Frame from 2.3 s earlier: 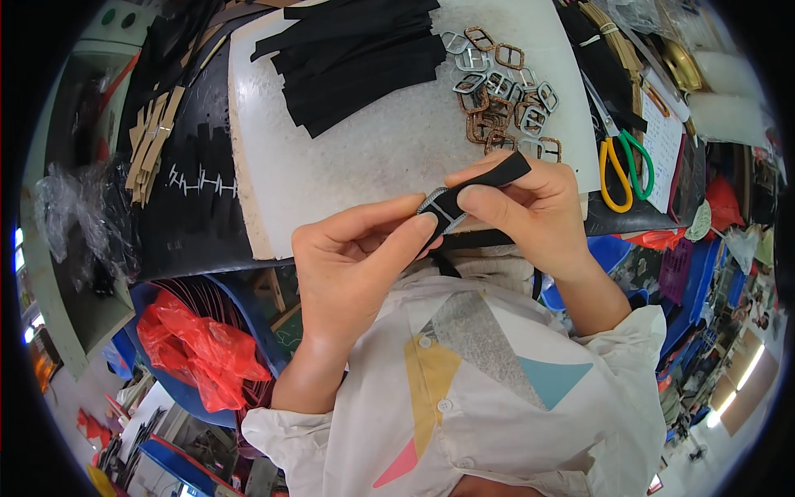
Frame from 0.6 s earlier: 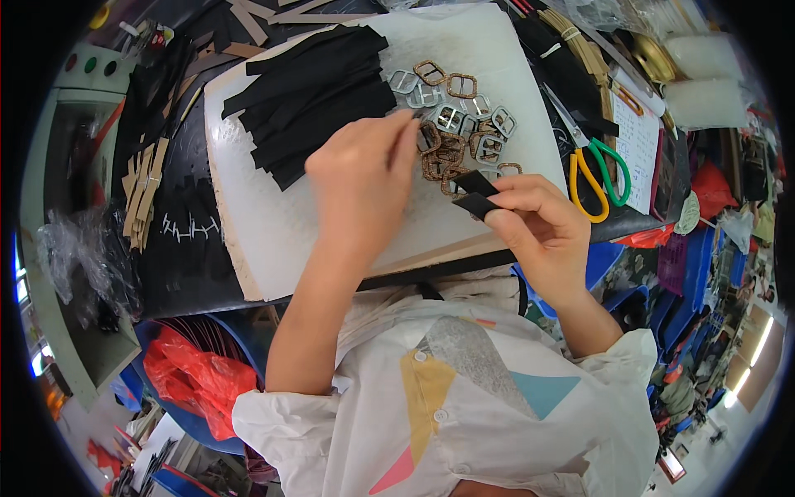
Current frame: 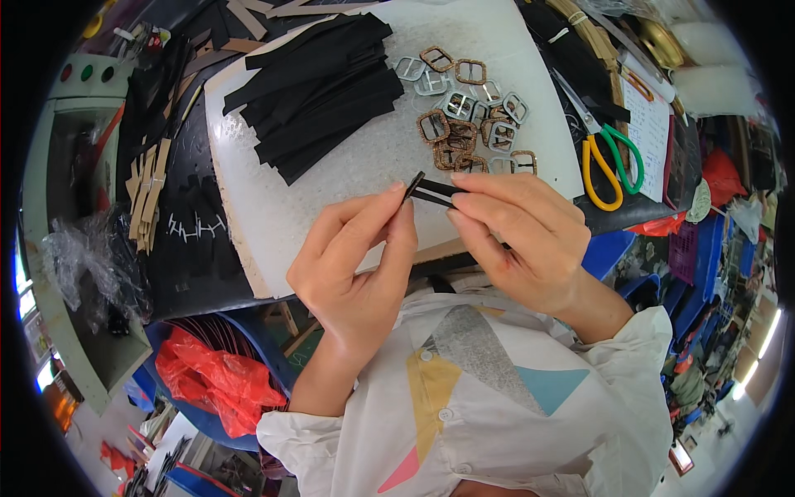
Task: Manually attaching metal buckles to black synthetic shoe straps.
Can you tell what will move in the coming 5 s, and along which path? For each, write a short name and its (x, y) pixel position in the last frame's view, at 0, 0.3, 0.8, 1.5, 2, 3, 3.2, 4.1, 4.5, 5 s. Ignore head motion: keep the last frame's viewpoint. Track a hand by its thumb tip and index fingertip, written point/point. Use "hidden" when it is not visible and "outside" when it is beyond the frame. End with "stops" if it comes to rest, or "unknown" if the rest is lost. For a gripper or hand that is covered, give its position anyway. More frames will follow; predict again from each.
black strap: (440, 194) (421, 198) (412, 232) (369, 228) (415, 225) hidden hidden hidden hidden hidden
metal buckle: (412, 188) (422, 198) (412, 235) (412, 226) (394, 236) hidden hidden hidden hidden hidden
black strap: hidden hidden hidden hidden hidden (302, 214) (405, 266) (470, 182) (454, 198) (445, 213)
metal buckle: (432, 125) (432, 125) (432, 125) (432, 125) (432, 125) (432, 125) (432, 125) (431, 160) (425, 184) (436, 216)
left hand: (400, 210)/(395, 185) (405, 224)/(407, 204) (385, 248)/(383, 220) (311, 245)/(317, 223) (386, 251)/(376, 223) (281, 219)/(262, 181) (335, 208)/(332, 184) (421, 173)/(415, 142) (414, 209)/(411, 184) (416, 236)/(399, 196)
right hand: (462, 214)/(467, 199) (447, 218)/(449, 207) (443, 239)/(434, 223) (420, 241)/(413, 200) (427, 238)/(408, 192) (336, 208)/(305, 188) (423, 264)/(376, 275) (484, 206)/(493, 186) (466, 222)/(473, 204) (458, 228)/(460, 213)

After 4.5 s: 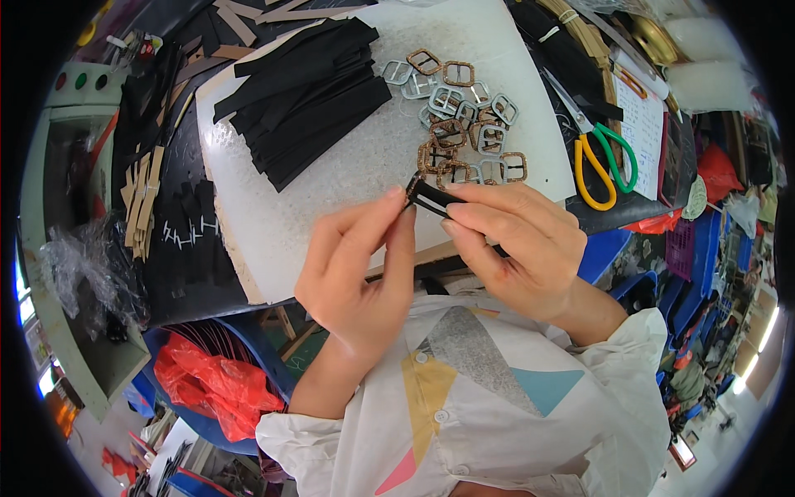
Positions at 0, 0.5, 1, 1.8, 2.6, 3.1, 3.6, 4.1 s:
black strap: (442, 203) (433, 218) (417, 238) (400, 229) (183, 232) hidden hidden hidden
metal buckle: (412, 189) (424, 221) (417, 240) (385, 240) (184, 235) hidden hidden hidden
black strap: hidden hidden hidden hidden (300, 141) (289, 181) (371, 221) (470, 165)
left hand: (403, 213)/(397, 190) (405, 241)/(386, 202) (395, 247)/(394, 224) (373, 254)/(364, 222) (199, 235)/(185, 229) (279, 220)/(273, 203) (365, 221)/(353, 193) (398, 83)/(386, 87)
right hand: (455, 226)/(461, 208) (446, 232)/(448, 218) (443, 252)/(432, 230) (406, 250)/(385, 203) (315, 131)/(308, 120) (332, 153)/(315, 148) (412, 250)/(404, 232) (486, 193)/(489, 173)

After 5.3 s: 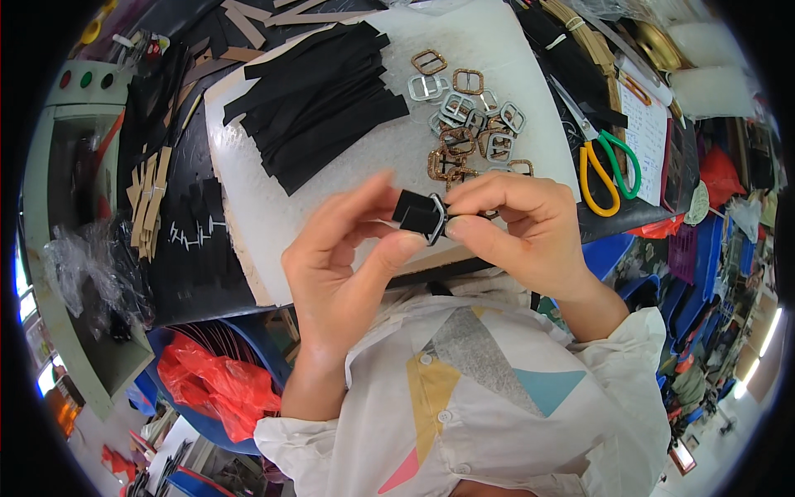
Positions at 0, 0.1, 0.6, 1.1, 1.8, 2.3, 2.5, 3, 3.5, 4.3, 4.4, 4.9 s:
black strap: (427, 216) (426, 220) (423, 233) (417, 221) (342, 214) (210, 233) (211, 230) (211, 230) (211, 230) hidden hidden hidden
metal buckle: (436, 219) (434, 223) (417, 233) (410, 226) (334, 224) (210, 231) (212, 232) (212, 232) (212, 232) hidden hidden hidden
black strap: hidden hidden hidden hidden hidden hidden (310, 150) (314, 182) (357, 251) (499, 159) (498, 158) (465, 188)
metal buckle: hidden hidden hidden hidden hidden hidden hidden hidden hidden (443, 94) (448, 130) (448, 173)
left hand: (409, 226)/(391, 190) (401, 241)/(398, 208) (389, 237)/(383, 216) (258, 236)/(305, 197) (321, 243)/(309, 220) (217, 237)/(205, 231) (256, 224)/(247, 215) (247, 213)/(258, 207) (334, 211)/(325, 175) (416, 119)/(418, 98) (423, 151)/(419, 122) (420, 208)/(431, 180)
right hand: (456, 228)/(455, 216) (453, 232)/(451, 222) (428, 242)/(427, 206) (419, 257)/(400, 197) (391, 218)/(380, 193) (334, 138)/(325, 121) (335, 143)/(330, 130) (373, 159)/(351, 152) (408, 278)/(401, 264) (503, 188)/(511, 170) (497, 191)/(508, 173) (474, 209)/(482, 199)

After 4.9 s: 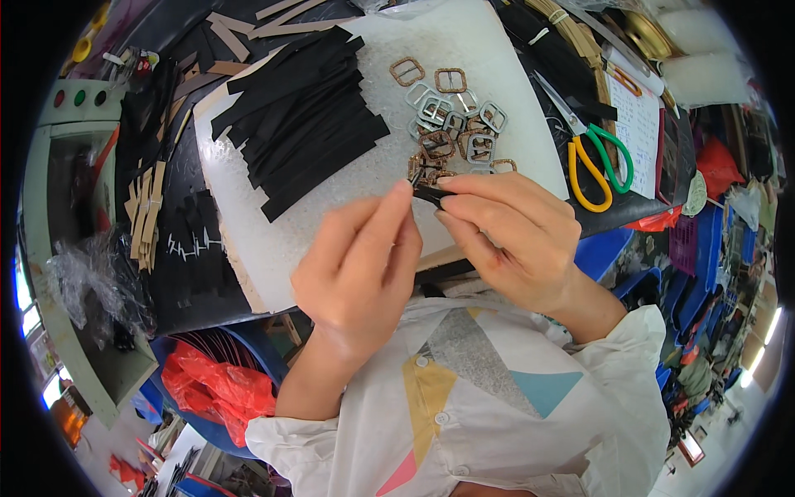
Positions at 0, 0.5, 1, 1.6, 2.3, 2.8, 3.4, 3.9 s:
black strap: (435, 195) (409, 231) (414, 232) (381, 246) (231, 238) (195, 251) hidden hidden
metal buckle: (415, 181) (413, 233) (397, 233) (381, 247) (229, 245) (194, 255) hidden hidden
black strap: hidden (330, 165) (330, 165) (330, 165) (330, 165) (326, 219) (486, 226) (466, 211)
left hand: (399, 214)/(406, 187) (396, 244)/(387, 208) (380, 242)/(375, 217) (293, 248)/(347, 221) (234, 262)/(220, 251) (265, 250)/(253, 224) (421, 217)/(417, 197) (408, 208)/(406, 187)
right hand: (454, 213)/(459, 203) (447, 242)/(439, 222) (425, 247)/(425, 208) (412, 263)/(387, 202) (327, 198)/(315, 182) (323, 242)/(287, 244) (489, 252)/(485, 233) (482, 232)/(487, 214)

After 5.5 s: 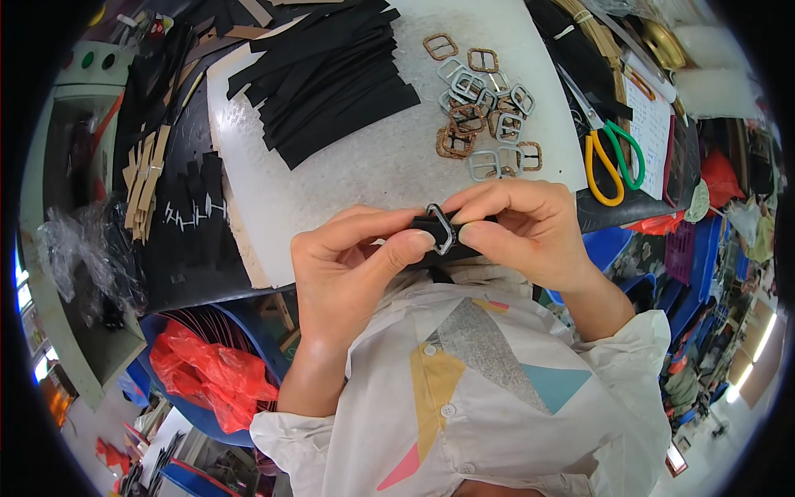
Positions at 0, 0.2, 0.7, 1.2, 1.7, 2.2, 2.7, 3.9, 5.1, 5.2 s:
black strap: (441, 230) (443, 220) (432, 203) (408, 214) (201, 213) hidden hidden hidden hidden hidden
metal buckle: (440, 229) (426, 222) (421, 206) (380, 228) (191, 221) hidden hidden hidden hidden hidden
black strap: hidden hidden hidden hidden (319, 146) (397, 219) (518, 174) (455, 204) (418, 222) (397, 220)
metal buckle: hidden hidden hidden hidden hidden hidden (466, 118) (439, 195) (438, 228) (445, 220)
left hand: (416, 238)/(415, 215) (406, 229)/(403, 212) (253, 230)/(318, 198) (361, 242)/(353, 219) (195, 226)/(181, 222) (381, 211)/(354, 169) (456, 120)/(456, 97) (429, 224)/(422, 206) (375, 226)/(374, 211) (345, 228)/(345, 213)
right hand: (470, 232)/(455, 224) (451, 227)/(449, 190) (419, 249)/(405, 182) (401, 234)/(385, 198) (346, 141)/(334, 137) (430, 256)/(421, 234) (524, 198)/(528, 180) (468, 227)/(462, 209) (437, 241)/(435, 199) (440, 241)/(440, 192)

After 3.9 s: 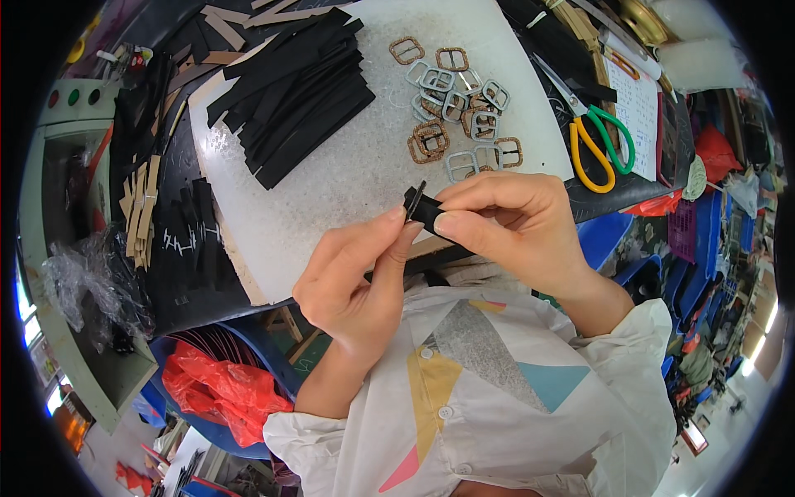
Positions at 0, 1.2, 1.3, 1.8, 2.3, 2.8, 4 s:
black strap: (429, 211) (394, 232) (371, 233) (395, 224) (281, 214) (197, 216) hidden
metal buckle: (415, 203) (417, 235) (422, 227) (388, 233) (279, 224) hidden hidden
black strap: hidden hidden hidden hidden hidden (297, 159) (257, 177)
left hand: (408, 231)/(397, 215) (354, 239)/(353, 224) (325, 244)/(324, 229) (369, 250)/(364, 222) (268, 240)/(259, 222) (239, 218)/(228, 207) (220, 206)/(228, 184)
right hand: (447, 232)/(439, 214) (418, 248)/(408, 207) (421, 247)/(413, 200) (412, 244)/(396, 206) (351, 192)/(353, 174) (319, 154)/(310, 152) (321, 115)/(296, 110)

